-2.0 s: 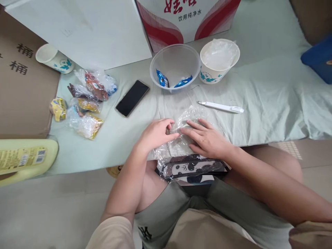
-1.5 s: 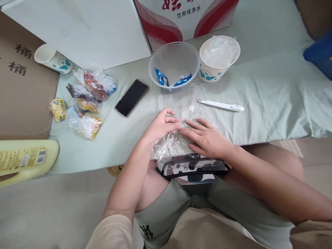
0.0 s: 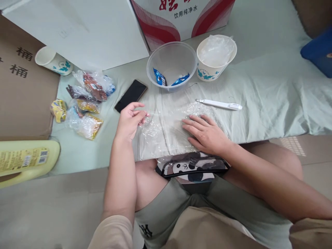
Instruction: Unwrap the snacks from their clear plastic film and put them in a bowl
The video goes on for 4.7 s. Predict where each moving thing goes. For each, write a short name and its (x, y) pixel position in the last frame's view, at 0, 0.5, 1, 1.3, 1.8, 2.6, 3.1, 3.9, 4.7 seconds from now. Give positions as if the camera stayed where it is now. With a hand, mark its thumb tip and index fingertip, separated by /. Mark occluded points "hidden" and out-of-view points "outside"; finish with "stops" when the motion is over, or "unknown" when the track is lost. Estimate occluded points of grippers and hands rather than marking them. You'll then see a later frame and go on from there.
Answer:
clear plastic film sheet: (170, 134) (166, 125) (165, 129) (166, 130) (166, 130) (167, 130) (168, 129) (168, 129) (174, 121)
left hand: (149, 113)/(144, 108) (140, 107)/(134, 101) (132, 111)/(123, 104) (133, 111)/(125, 104) (139, 113)/(129, 105) (143, 124)/(142, 116) (145, 123)/(145, 123) (137, 108)/(134, 112) (147, 113)/(136, 96)
right hand: (188, 137)/(181, 127) (197, 125)/(191, 112) (199, 123)/(193, 110) (190, 133)/(186, 125) (196, 124)/(193, 121) (194, 125)/(194, 123) (196, 122)/(195, 121) (204, 118)/(203, 110) (203, 114)/(211, 91)

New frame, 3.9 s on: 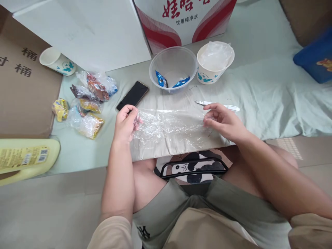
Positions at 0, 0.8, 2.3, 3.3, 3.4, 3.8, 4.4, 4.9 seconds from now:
clear plastic film sheet: (169, 129) (174, 121) (183, 120) (180, 131) (180, 130) (182, 124) (180, 124) (182, 121)
left hand: (139, 108)/(136, 111) (149, 113)/(138, 97) (180, 122)/(179, 117) (165, 123)/(168, 120) (167, 126)/(168, 119) (172, 121)/(171, 111) (173, 124)/(172, 119) (170, 125)/(168, 117)
right hand: (203, 119)/(203, 111) (203, 115)/(210, 93) (191, 117)/(188, 113) (195, 121)/(195, 106) (190, 126)/(196, 102) (192, 119)/(197, 102) (194, 116)/(191, 115) (192, 121)/(196, 110)

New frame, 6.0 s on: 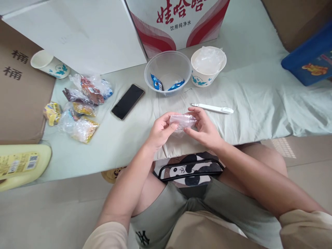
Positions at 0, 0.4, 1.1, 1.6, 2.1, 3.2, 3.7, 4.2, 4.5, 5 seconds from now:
clear plastic film sheet: (182, 122) (186, 123) (186, 127) (183, 121) (229, 76) hidden hidden hidden hidden hidden
clear plastic film wrap: (91, 89) (91, 89) (91, 89) (91, 89) (91, 89) (91, 89) (91, 89) (90, 92) (102, 103) (167, 119)
brown snack packet: (93, 92) (93, 92) (93, 92) (93, 92) (93, 92) (93, 92) (93, 92) (91, 95) (101, 104) (167, 119)
left hand: (180, 123)/(181, 117) (182, 123)/(181, 120) (185, 127)/(182, 121) (185, 129)/(178, 115) (177, 125)/(175, 124) (175, 128)/(176, 129) (175, 133)/(170, 140) (173, 135)/(177, 132) (172, 136)/(171, 144) (179, 165)/(166, 166)
right hand: (183, 130)/(187, 110) (190, 119)/(195, 121) (190, 120)/(192, 123) (183, 126)/(187, 126) (224, 86)/(232, 83) unknown

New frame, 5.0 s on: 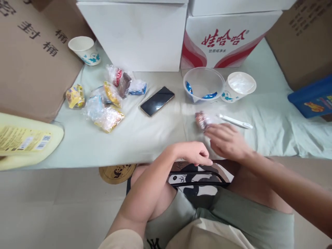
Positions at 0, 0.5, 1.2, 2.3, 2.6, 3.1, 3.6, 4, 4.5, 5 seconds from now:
clear plastic film wrap: (203, 121) (200, 127) (201, 128) (202, 117) (197, 112) (202, 120) (202, 122) (207, 117) (208, 119) (210, 125)
brown snack packet: (202, 121) (201, 129) (201, 129) (200, 116) (196, 112) (204, 121) (208, 123) (207, 121) (211, 121) (214, 122)
white utility knife: (235, 121) (235, 121) (235, 121) (215, 123) (226, 118) (233, 120) stops
left hand: (212, 164)/(200, 163) (180, 114)/(176, 113) (204, 137)/(207, 125) (202, 123)/(193, 105) (199, 119)/(187, 102) (202, 116)/(196, 113) (193, 114)/(188, 114) (185, 117)/(183, 112) (186, 118)/(185, 120) (202, 138)/(199, 137)
right hand: (211, 140)/(202, 136) (214, 136)/(210, 125) (209, 134)/(209, 135) (221, 124)/(212, 123) (230, 121)/(224, 118) (219, 128)/(215, 118) (226, 123)/(224, 123) (235, 121)/(235, 113) (237, 116)/(235, 117) (236, 124)/(228, 131)

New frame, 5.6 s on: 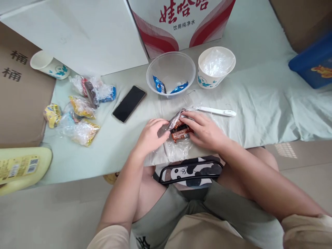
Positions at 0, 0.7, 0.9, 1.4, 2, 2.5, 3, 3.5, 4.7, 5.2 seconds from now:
clear plastic film wrap: (173, 138) (171, 135) (170, 141) (172, 147) (175, 132) (169, 135) (170, 139) (170, 137) (179, 137) (174, 130)
brown snack packet: (180, 128) (184, 129) (184, 125) (182, 126) (216, 109) (177, 54) (167, 74) (170, 73) (166, 74) (166, 74)
left hand: (169, 132)/(169, 124) (171, 123)/(174, 118) (167, 122)/(169, 117) (181, 129)/(175, 126) (155, 118)/(153, 122) (156, 118)/(157, 120) (156, 122)/(157, 123) (158, 122)/(155, 125) (160, 132)/(161, 119) (140, 105)/(146, 115)
right hand: (191, 131)/(178, 120) (181, 139)/(178, 116) (184, 134)/(178, 118) (183, 136)/(176, 118) (223, 105)/(214, 101) (168, 57)/(175, 48) (166, 80)/(162, 69) (172, 68)/(164, 65) (198, 113)/(206, 105) (207, 121)/(214, 109)

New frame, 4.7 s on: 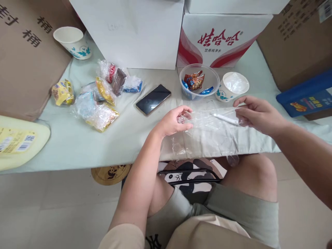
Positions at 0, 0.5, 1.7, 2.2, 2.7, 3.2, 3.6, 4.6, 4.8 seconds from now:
clear plastic film wrap: (207, 131) (201, 126) (206, 128) (211, 123) (215, 131) (209, 133) (205, 140) (208, 121) (204, 121)
left hand: (192, 125)/(192, 114) (176, 98)/(177, 108) (183, 113)/(179, 100) (180, 114)/(181, 112) (183, 105)/(177, 109) (179, 106)/(175, 107) (183, 109)/(179, 113) (203, 120)/(197, 119) (198, 115)/(192, 115)
right hand: (231, 112)/(235, 108) (234, 121)/(235, 114) (239, 126)/(242, 119) (240, 132)/(239, 128) (258, 128)/(263, 125) (237, 129)/(243, 121) (244, 131)/(246, 124) (216, 116)/(213, 118) (215, 119)/(208, 116)

